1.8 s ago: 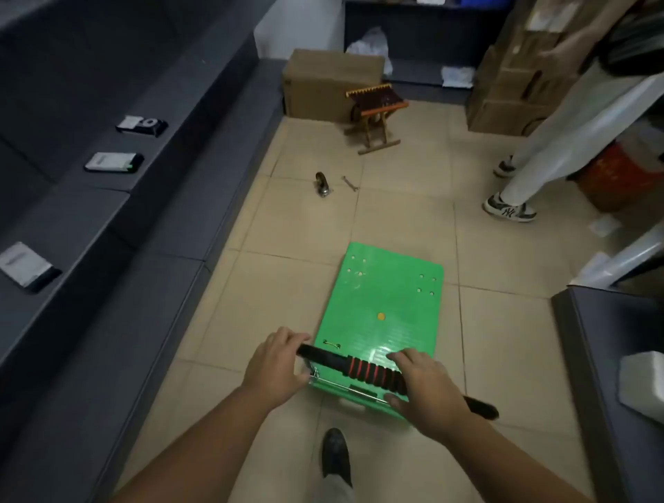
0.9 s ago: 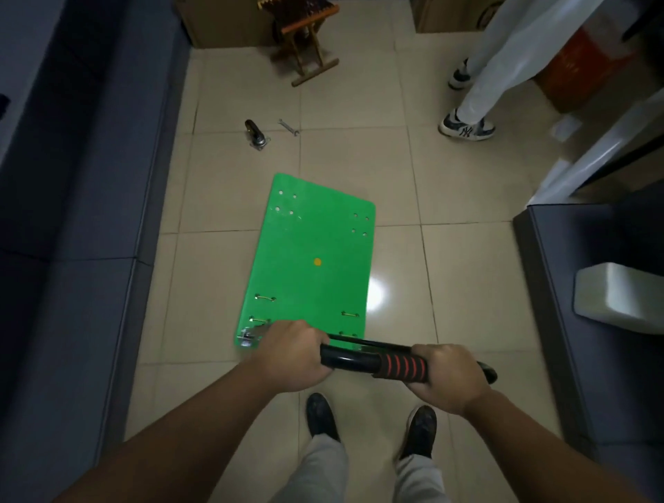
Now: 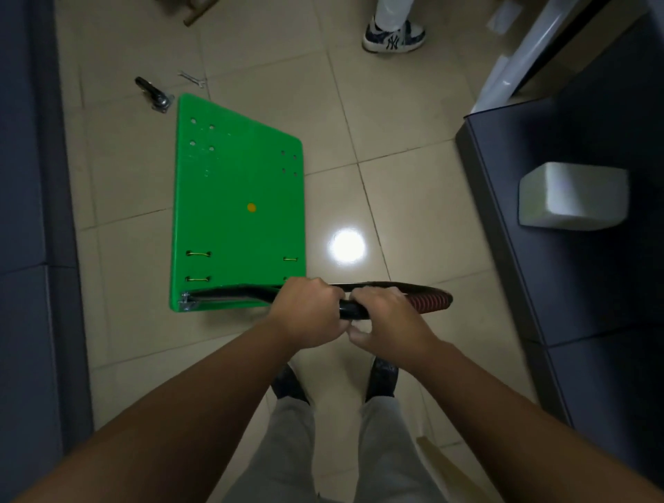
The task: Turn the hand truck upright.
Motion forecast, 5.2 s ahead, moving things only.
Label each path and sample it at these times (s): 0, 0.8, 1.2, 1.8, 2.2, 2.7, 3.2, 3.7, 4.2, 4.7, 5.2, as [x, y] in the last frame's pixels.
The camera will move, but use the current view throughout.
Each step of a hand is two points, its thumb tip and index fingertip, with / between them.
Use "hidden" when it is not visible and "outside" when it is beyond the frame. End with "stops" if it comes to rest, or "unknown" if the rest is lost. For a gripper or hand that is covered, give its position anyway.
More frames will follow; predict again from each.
green hand truck with black handle: [250, 208] [266, 211] [267, 210] [251, 214] [251, 223] [248, 219] [243, 209] stops
left hand: [350, 309]/[334, 305] [273, 295]/[269, 294] [283, 295]/[275, 294] [287, 299]/[277, 300] [294, 310]/[286, 310] [301, 321]/[293, 303] [297, 286]/[287, 276] [326, 258]/[291, 260] [320, 213]/[293, 231] [258, 93]/[251, 124] [215, 129]/[210, 147]
right hand: [352, 327]/[358, 318] [400, 316]/[406, 291] [348, 293]/[348, 286] [368, 317]/[374, 310] [370, 317]/[375, 309] [368, 317]/[369, 283] [370, 261]/[356, 237] [381, 184]/[358, 178] [318, 131]/[302, 132] [241, 62]/[229, 69] [221, 87]/[206, 93]

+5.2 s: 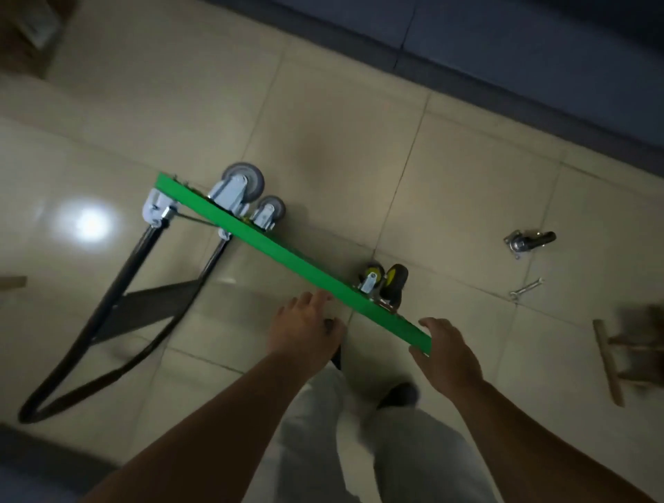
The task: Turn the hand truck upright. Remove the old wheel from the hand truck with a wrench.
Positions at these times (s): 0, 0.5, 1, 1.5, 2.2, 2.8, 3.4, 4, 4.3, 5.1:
green hand truck with black handle: [296, 264] [291, 269] [326, 278] [413, 294] [473, 299] [478, 304] [495, 311] [509, 309] [510, 306] [499, 309]
left hand: [338, 317]/[331, 293] [402, 320]/[361, 298] [441, 327]/[392, 315] [561, 353]/[507, 338] [616, 331]/[577, 329] [618, 331]/[590, 334] [637, 343]/[601, 341] [637, 349]/[626, 350] [657, 341]/[646, 346] [639, 345]/[626, 336]
right hand: [410, 349]/[420, 324] [413, 357]/[417, 337] [457, 353]/[461, 344] [561, 373]/[568, 366] [633, 348]/[636, 338] [632, 350]/[623, 339] [640, 361]/[630, 347] [653, 363]/[656, 359] [601, 308]/[594, 304] [542, 288]/[535, 282]

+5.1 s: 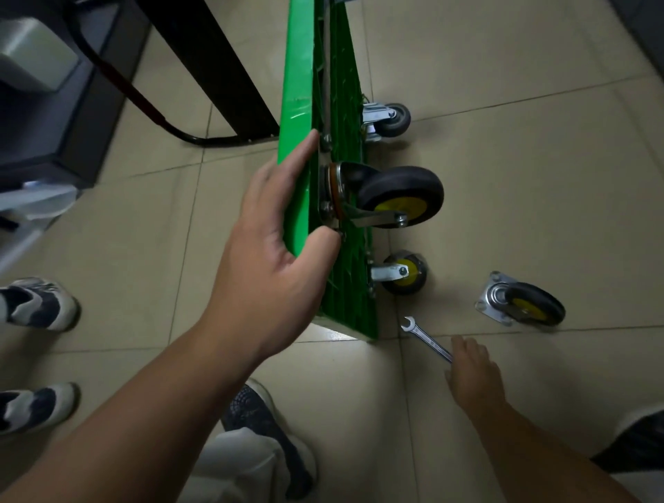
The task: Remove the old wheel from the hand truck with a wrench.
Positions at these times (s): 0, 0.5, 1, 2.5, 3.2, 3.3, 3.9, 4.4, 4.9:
green hand truck with black handle: [320, 99] [321, 95] [293, 45] [309, 77] [307, 89] [310, 87] [307, 86] [308, 91] [310, 91]
silver open-end wrench: [441, 351] [437, 357] [453, 301] [398, 321] [358, 347] [361, 341] [365, 312] [369, 308] [371, 315]
left hand: [321, 233]/[315, 132] [323, 235]/[318, 133] [317, 212]/[312, 104] [320, 204]/[310, 138] [306, 210]/[307, 141] [307, 209]/[308, 139] [351, 234]/[315, 134] [347, 239]/[313, 131] [345, 234]/[311, 132]
right hand: [449, 374]/[454, 354] [441, 370]/[440, 371] [464, 294]/[440, 329] [407, 326]/[372, 278] [358, 355]/[342, 286] [361, 349]/[343, 285] [370, 330]/[355, 279] [376, 320]/[365, 296] [362, 286]/[361, 286]

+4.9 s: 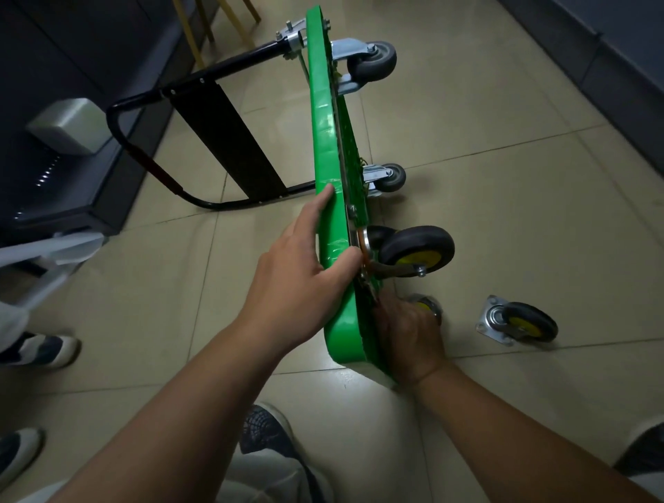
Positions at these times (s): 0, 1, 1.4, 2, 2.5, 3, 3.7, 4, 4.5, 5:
green hand truck with black handle: [336, 150] [326, 156] [328, 155] [326, 152] [323, 153] [324, 159] [323, 152] [321, 154] stops
silver open-end wrench: [384, 313] [389, 320] [384, 322] [376, 316] [397, 324] [378, 300] [412, 300] [395, 307] [391, 319] [383, 312]
left hand: [363, 245]/[335, 176] [334, 225]/[331, 179] [334, 228]/[330, 178] [333, 228]/[329, 179] [355, 229]/[329, 179] [353, 229]/[329, 179] [338, 221]/[331, 176] [339, 223]/[331, 177] [336, 223]/[329, 177] [332, 222]/[327, 175]
right hand: [374, 299]/[373, 301] [376, 296]/[399, 353] [364, 290]/[377, 344] [360, 289]/[355, 332] [368, 289]/[383, 330] [383, 348]/[371, 329] [423, 295]/[417, 343] [399, 300]/[393, 330] [371, 294]/[369, 320] [384, 335]/[376, 315]

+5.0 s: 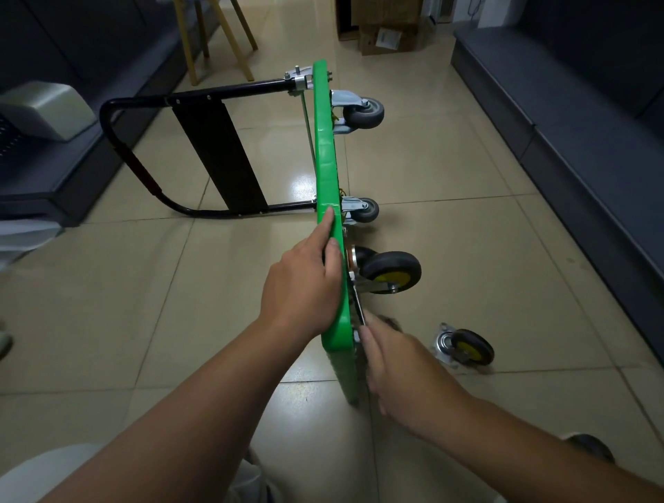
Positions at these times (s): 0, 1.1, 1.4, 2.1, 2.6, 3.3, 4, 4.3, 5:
silver open-end wrench: [362, 316] [370, 310] [372, 318] [404, 330] [376, 342] [360, 313] [376, 334] [366, 330] [408, 351]
right hand: [362, 335]/[355, 320] [377, 307]/[357, 284] [372, 306]/[355, 281] [401, 339]/[401, 328] [369, 317]/[358, 294] [365, 324]/[361, 286] [368, 310]/[360, 296] [356, 310]/[344, 300] [401, 332]/[391, 317]

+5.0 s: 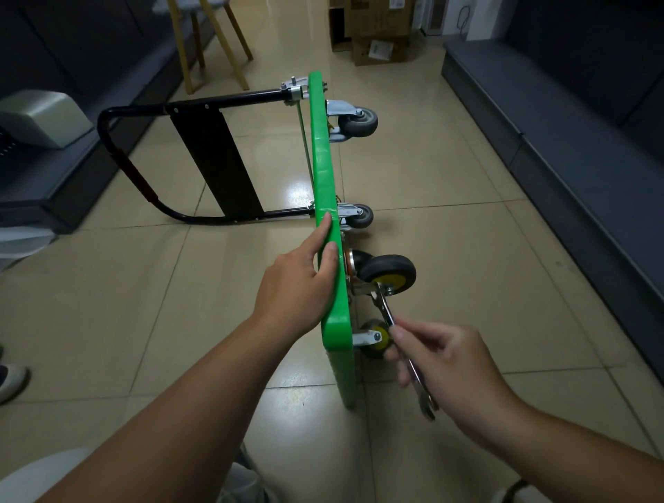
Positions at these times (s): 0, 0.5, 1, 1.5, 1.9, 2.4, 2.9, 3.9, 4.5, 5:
silver open-end wrench: [404, 349] [359, 329] [357, 313] [399, 328] [366, 317] [358, 319] [354, 320] [375, 306] [357, 321] [405, 390]
right hand: [397, 332]/[387, 317] [351, 308]/[340, 310] [360, 325]/[354, 294] [384, 306]/[379, 300] [351, 295]/[345, 301] [349, 300]/[343, 310] [356, 330]/[351, 298] [356, 289]/[353, 296] [361, 329]/[358, 294] [395, 374]/[385, 355]

